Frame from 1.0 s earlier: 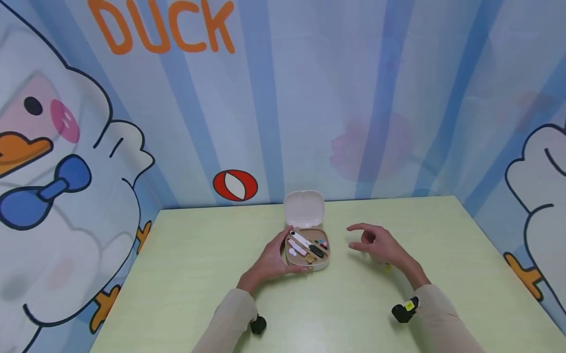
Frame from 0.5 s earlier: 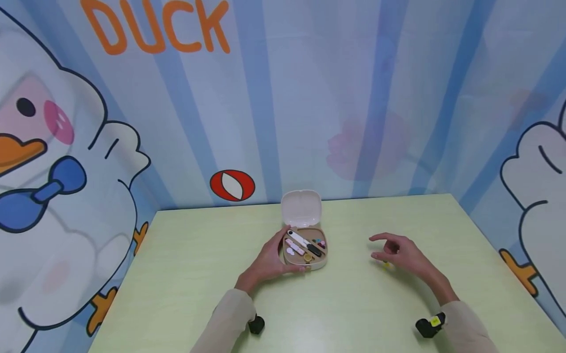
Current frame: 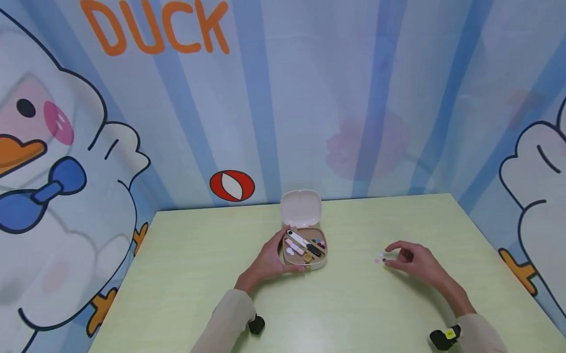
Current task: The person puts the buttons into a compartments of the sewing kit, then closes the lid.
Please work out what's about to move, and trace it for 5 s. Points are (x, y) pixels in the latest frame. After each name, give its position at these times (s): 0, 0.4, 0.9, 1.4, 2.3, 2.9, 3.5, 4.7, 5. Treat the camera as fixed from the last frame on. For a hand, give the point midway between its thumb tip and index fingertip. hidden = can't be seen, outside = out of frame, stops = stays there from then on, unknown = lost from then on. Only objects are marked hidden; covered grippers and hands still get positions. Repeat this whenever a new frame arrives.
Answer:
yellow button: hidden (387, 262) (386, 262) (386, 262) (386, 260) (365, 246) (335, 240) (321, 237) (322, 237)
right hand: (377, 251) (379, 255) (377, 256) (378, 257) (378, 254) (358, 242) (330, 234) (317, 233) (319, 229)

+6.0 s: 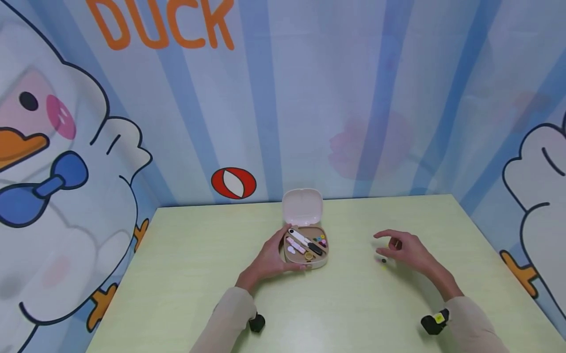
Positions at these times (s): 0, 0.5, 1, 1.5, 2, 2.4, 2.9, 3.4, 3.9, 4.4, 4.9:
dark olive button: (384, 261) (384, 261) (383, 260) (384, 261) (384, 262) (383, 260) (366, 250) (340, 242) (323, 237) (313, 235) (312, 234)
right hand: (368, 239) (377, 250) (376, 254) (376, 256) (376, 256) (374, 254) (359, 244) (335, 237) (319, 233) (311, 230) (309, 229)

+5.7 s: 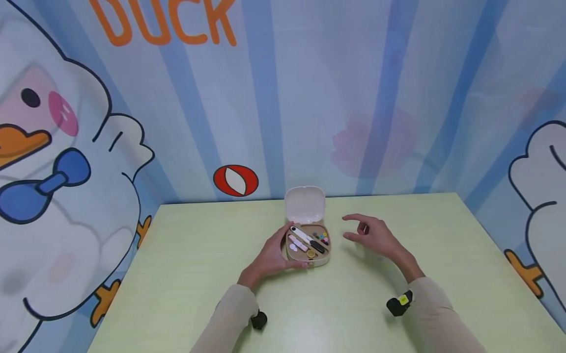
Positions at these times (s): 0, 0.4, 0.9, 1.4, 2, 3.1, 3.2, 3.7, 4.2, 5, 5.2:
white button: (383, 253) (383, 253) (383, 253) (382, 253) (381, 253) (340, 236) (336, 235) (323, 232) (319, 230) stops
right hand: (338, 224) (359, 234) (373, 244) (373, 249) (373, 248) (335, 231) (331, 230) (320, 229) (316, 228) (330, 222) (342, 223)

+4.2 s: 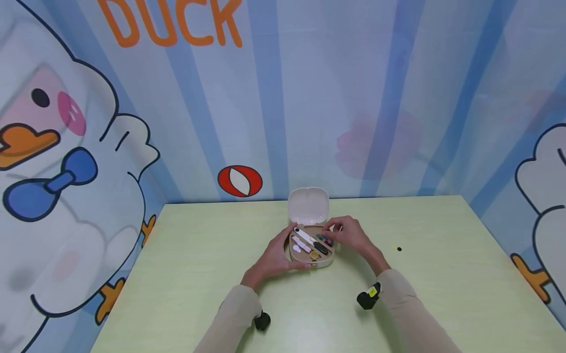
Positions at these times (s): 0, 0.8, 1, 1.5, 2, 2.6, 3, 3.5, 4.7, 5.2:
black button: (399, 249) (399, 249) (399, 249) (399, 249) (399, 249) (399, 248) (399, 250) (399, 251) (360, 237) (337, 234)
right hand: (319, 229) (334, 223) (346, 224) (374, 233) (389, 241) (389, 244) (389, 245) (389, 246) (354, 234) (333, 229)

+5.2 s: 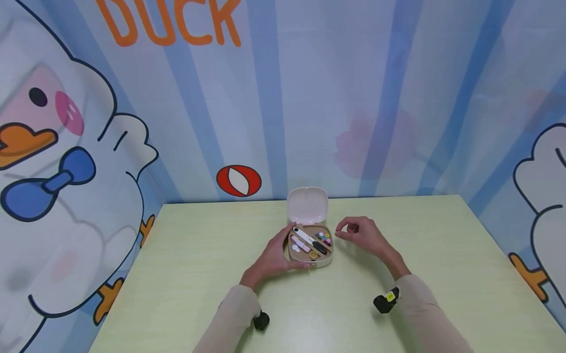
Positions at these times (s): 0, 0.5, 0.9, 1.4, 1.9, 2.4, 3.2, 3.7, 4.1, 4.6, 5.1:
black button: (336, 233) (326, 231) stops
yellow button: (392, 248) (392, 248) (392, 248) (392, 248) (392, 248) (392, 248) (392, 248) (392, 245) (392, 247) (384, 245) (357, 232)
right hand: (332, 229) (322, 228) (320, 227) (322, 224) (345, 222) (373, 230) (383, 240) (383, 241) (384, 241) (377, 238) (351, 228)

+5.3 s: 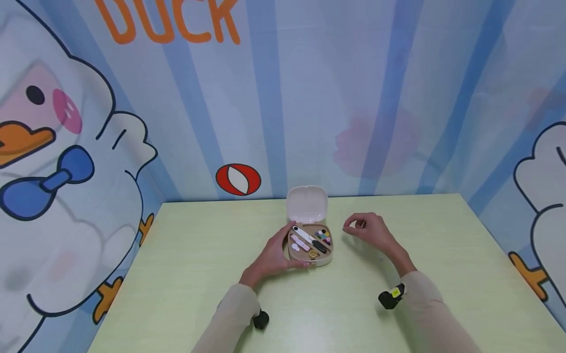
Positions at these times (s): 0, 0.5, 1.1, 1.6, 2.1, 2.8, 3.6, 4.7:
yellow button: (344, 228) (321, 227) (312, 229) stops
right hand: (339, 225) (317, 225) (309, 225) (310, 221) (340, 221) (369, 240) (374, 254) (367, 249)

